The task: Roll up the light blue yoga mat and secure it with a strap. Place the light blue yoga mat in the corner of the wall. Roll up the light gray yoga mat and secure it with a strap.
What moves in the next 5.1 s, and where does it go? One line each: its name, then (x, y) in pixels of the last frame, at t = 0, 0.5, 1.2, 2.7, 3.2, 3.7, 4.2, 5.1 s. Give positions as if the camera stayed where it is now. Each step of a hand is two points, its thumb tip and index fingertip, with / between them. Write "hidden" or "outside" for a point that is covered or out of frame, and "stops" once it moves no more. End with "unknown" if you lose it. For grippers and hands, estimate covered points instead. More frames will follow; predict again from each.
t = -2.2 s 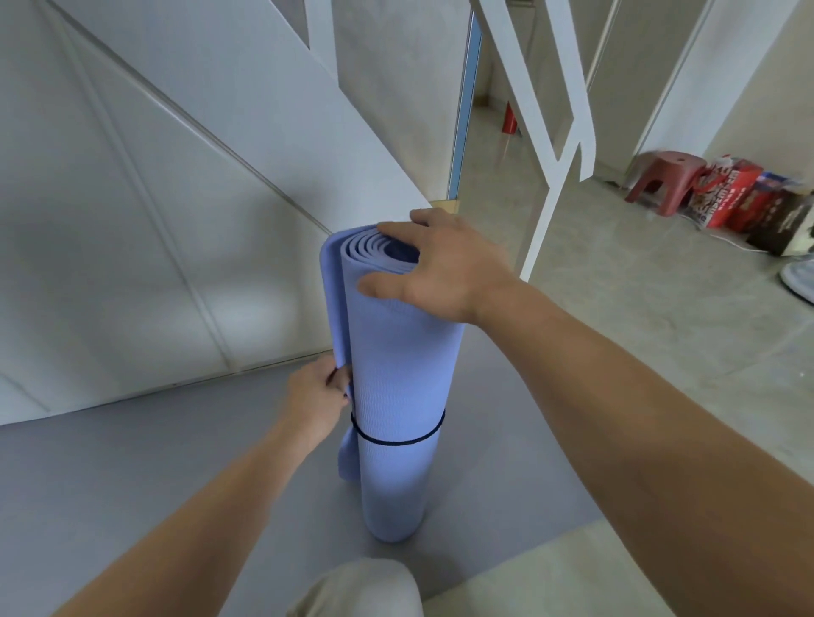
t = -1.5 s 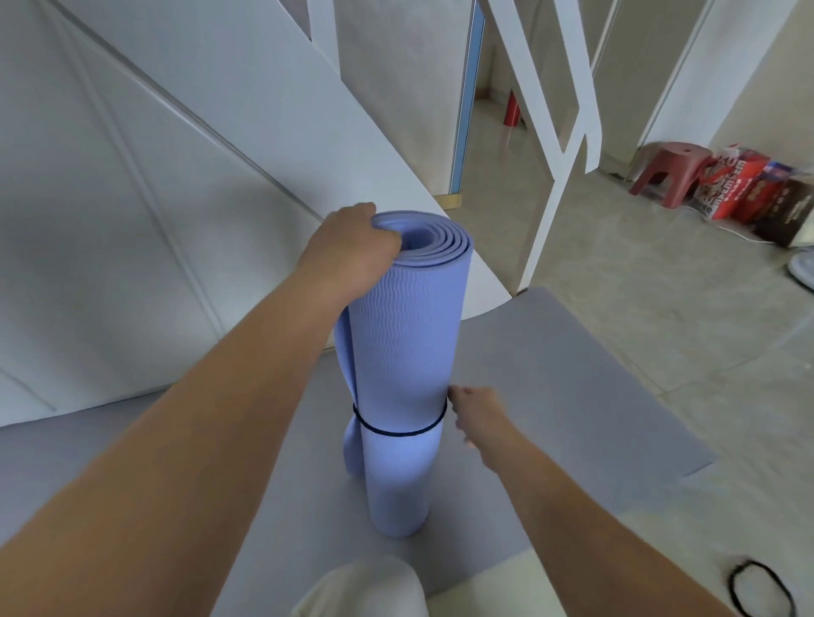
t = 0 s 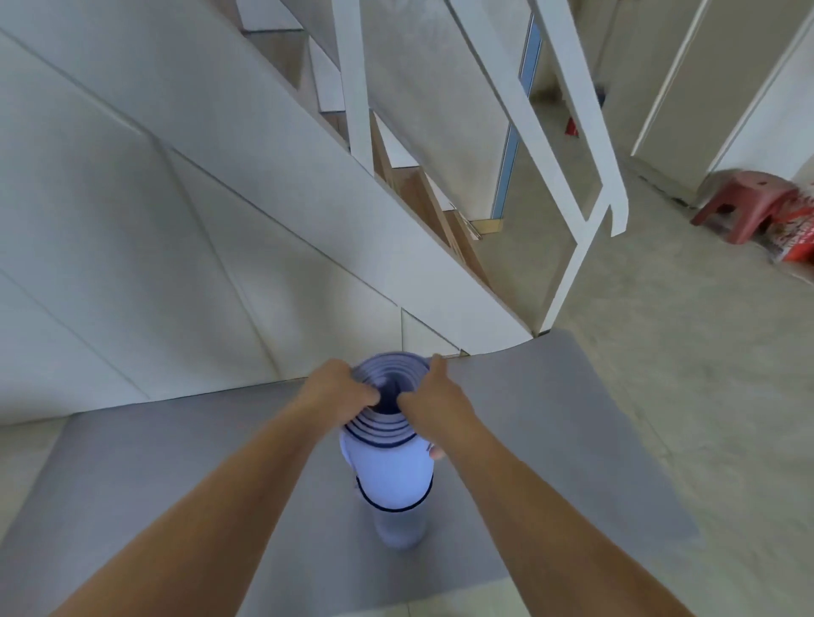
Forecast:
light blue yoga mat: (393, 458) outside hidden outside outside outside outside hidden
black elastic strap: (396, 509) (215, 486) outside hidden hidden hidden outside outside
left hand: (374, 400)/(362, 403) (26, 242)/outside unknown
right hand: (413, 402)/(435, 357) (100, 228)/(156, 221) unknown

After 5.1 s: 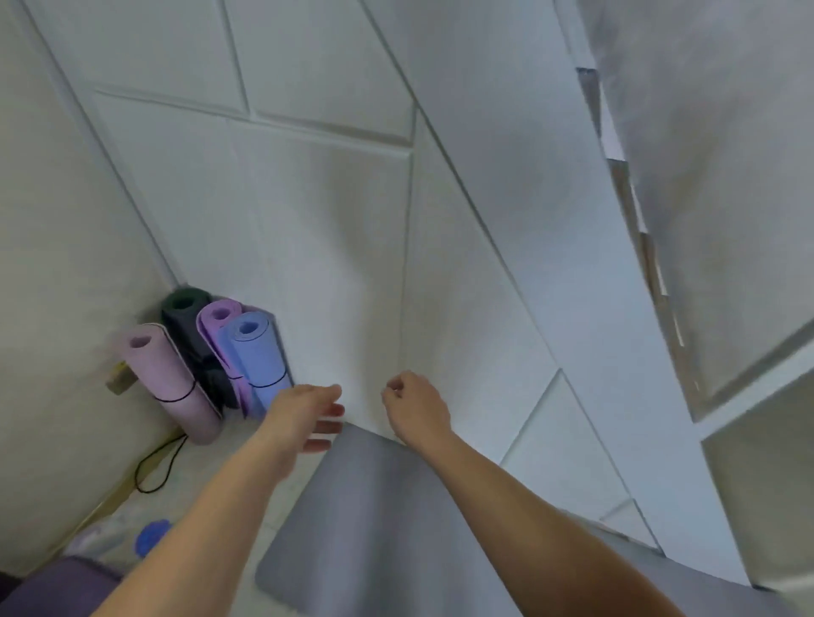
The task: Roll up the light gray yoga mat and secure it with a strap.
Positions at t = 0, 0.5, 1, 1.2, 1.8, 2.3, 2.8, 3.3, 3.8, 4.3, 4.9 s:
light gray yoga mat: (401, 541) (401, 541) (401, 541) (401, 541) (401, 541) outside outside outside outside outside outside
left hand: (341, 389)/(341, 399) outside outside outside outside outside outside outside outside unknown
right hand: (390, 386)/(389, 386) outside outside outside outside outside outside outside outside unknown

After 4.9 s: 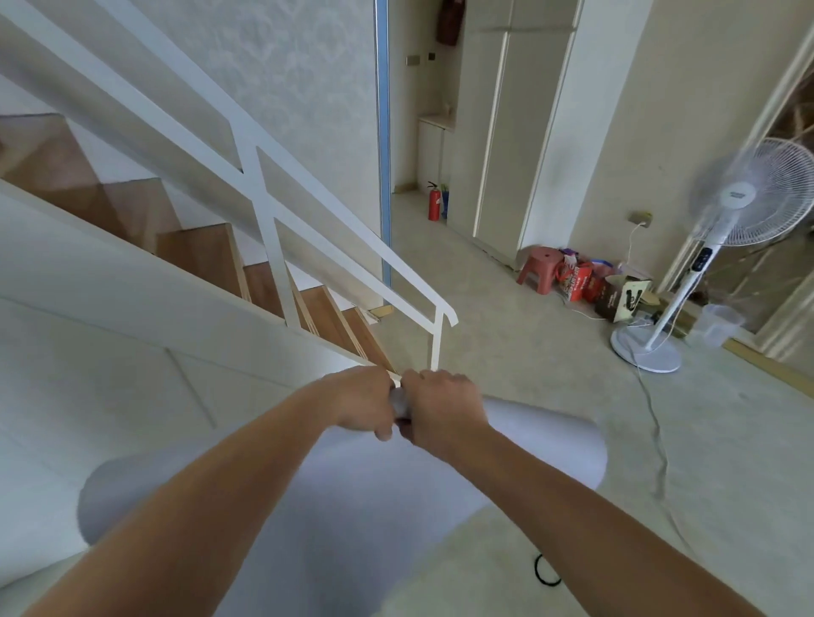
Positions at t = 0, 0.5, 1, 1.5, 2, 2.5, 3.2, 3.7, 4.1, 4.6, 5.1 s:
light gray yoga mat: (362, 483) (339, 487) (330, 485) (319, 479) (313, 458) (315, 454) (303, 411) (305, 327) (315, 321) (364, 409) (376, 437)
left hand: (388, 429)/(381, 416) (382, 435)/(380, 413) (363, 429)/(361, 401) (348, 427)/(340, 395) (324, 397)/(317, 355) (311, 396)/(306, 355) (271, 328)/(267, 256) (235, 243)/(229, 137) (227, 241)/(240, 193) (338, 360)/(330, 315) (363, 377)/(330, 328)
right hand: (401, 408)/(407, 389) (397, 419)/(406, 386) (379, 414)/(382, 369) (347, 412)/(351, 362) (340, 381)/(331, 330) (340, 381)/(327, 328) (323, 321)/(307, 267) (313, 198)/(277, 130) (331, 250)/(264, 96) (408, 364)/(337, 256) (395, 341)/(406, 272)

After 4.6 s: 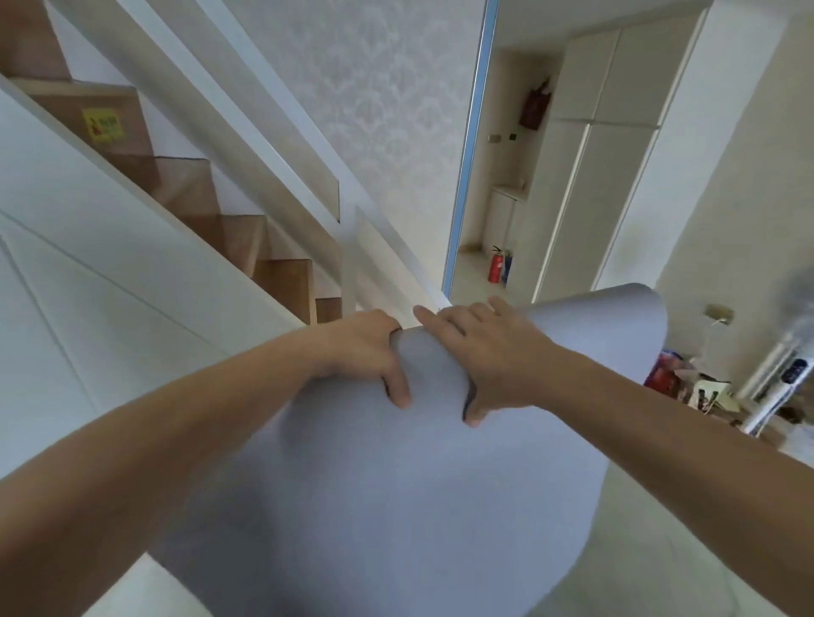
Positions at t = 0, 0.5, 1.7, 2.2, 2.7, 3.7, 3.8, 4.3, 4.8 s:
light gray yoga mat: (407, 458) (418, 483) (495, 492) (471, 500) (462, 494) (492, 478) (490, 474) (466, 465) (457, 449)
left hand: (409, 405)/(405, 362) (422, 425)/(398, 373) (500, 499)/(504, 476) (480, 533)/(478, 480) (474, 458)/(450, 455) (460, 488)/(483, 425) (472, 485)/(485, 438) (458, 477)/(476, 404) (441, 452)/(479, 383)
right hand: (469, 422)/(422, 312) (457, 397)/(476, 335) (493, 429)/(490, 443) (478, 439)/(481, 459) (433, 497)/(487, 486) (526, 480)/(501, 431) (531, 472)/(503, 422) (526, 466)/(517, 424) (493, 471)/(486, 399)

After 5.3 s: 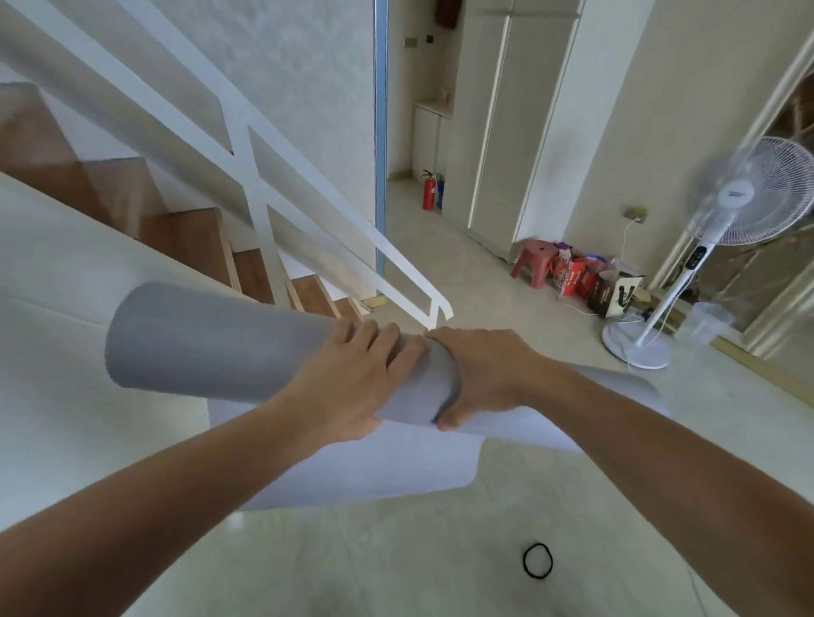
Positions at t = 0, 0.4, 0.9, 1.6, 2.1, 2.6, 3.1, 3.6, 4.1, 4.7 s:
light gray yoga mat: (401, 394) (400, 396) (391, 391) (397, 396) (394, 375) (394, 389) (431, 425) (447, 446) (485, 499) (451, 476)
left hand: (379, 410)/(412, 335) (389, 432)/(391, 347) (386, 430)/(384, 346) (395, 444)/(382, 356) (390, 437)/(385, 336) (383, 430)/(397, 337) (424, 475)/(409, 393) (399, 486)/(436, 409) (496, 488)/(471, 441) (453, 456)/(440, 450)
right hand: (438, 426)/(422, 345) (438, 438)/(425, 310) (432, 416)/(414, 323) (451, 435)/(408, 331) (440, 374)/(413, 340) (450, 433)/(419, 348) (494, 457)/(444, 361) (482, 467)/(449, 419) (442, 433)/(455, 461) (454, 431)/(444, 468)

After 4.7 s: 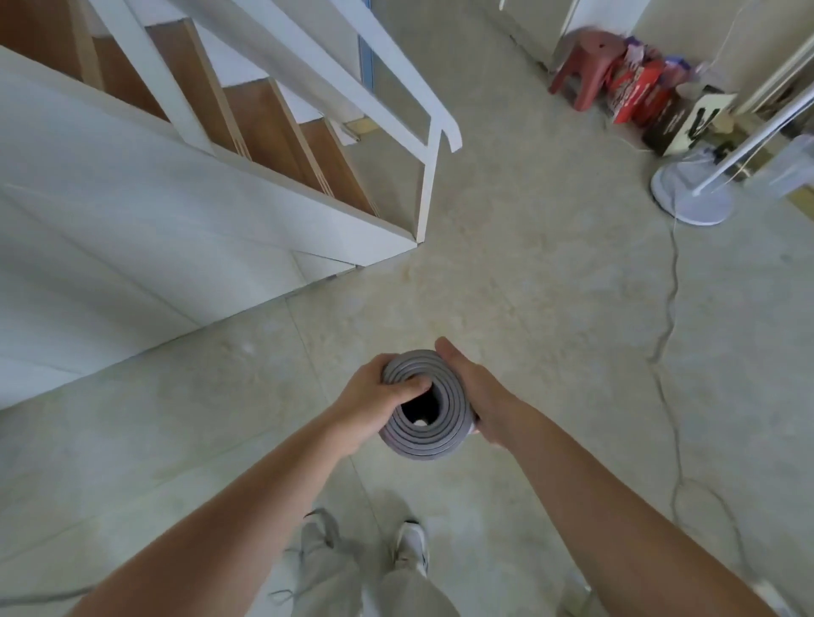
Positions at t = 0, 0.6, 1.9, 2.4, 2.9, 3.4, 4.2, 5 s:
light gray yoga mat: (426, 405) (453, 394) (465, 416) (464, 416) (475, 414) (424, 401) (451, 366) (408, 302)
black elastic strap: (526, 421) (526, 421) (526, 421) (526, 421) (526, 421) (526, 421) (519, 404) (411, 298)
left hand: (429, 383)/(413, 367) (461, 375)/(442, 367) (476, 388)/(479, 367) (473, 389)/(467, 371) (482, 385)/(483, 374) (464, 421)/(491, 371) (490, 396)/(502, 366) (404, 321)/(403, 292)
right hand: (436, 340)/(418, 386) (478, 352)/(471, 373) (498, 383)/(482, 399) (501, 400)/(491, 395) (486, 406)/(499, 392) (480, 404)/(481, 395) (511, 408)/(513, 410) (417, 317)/(417, 322)

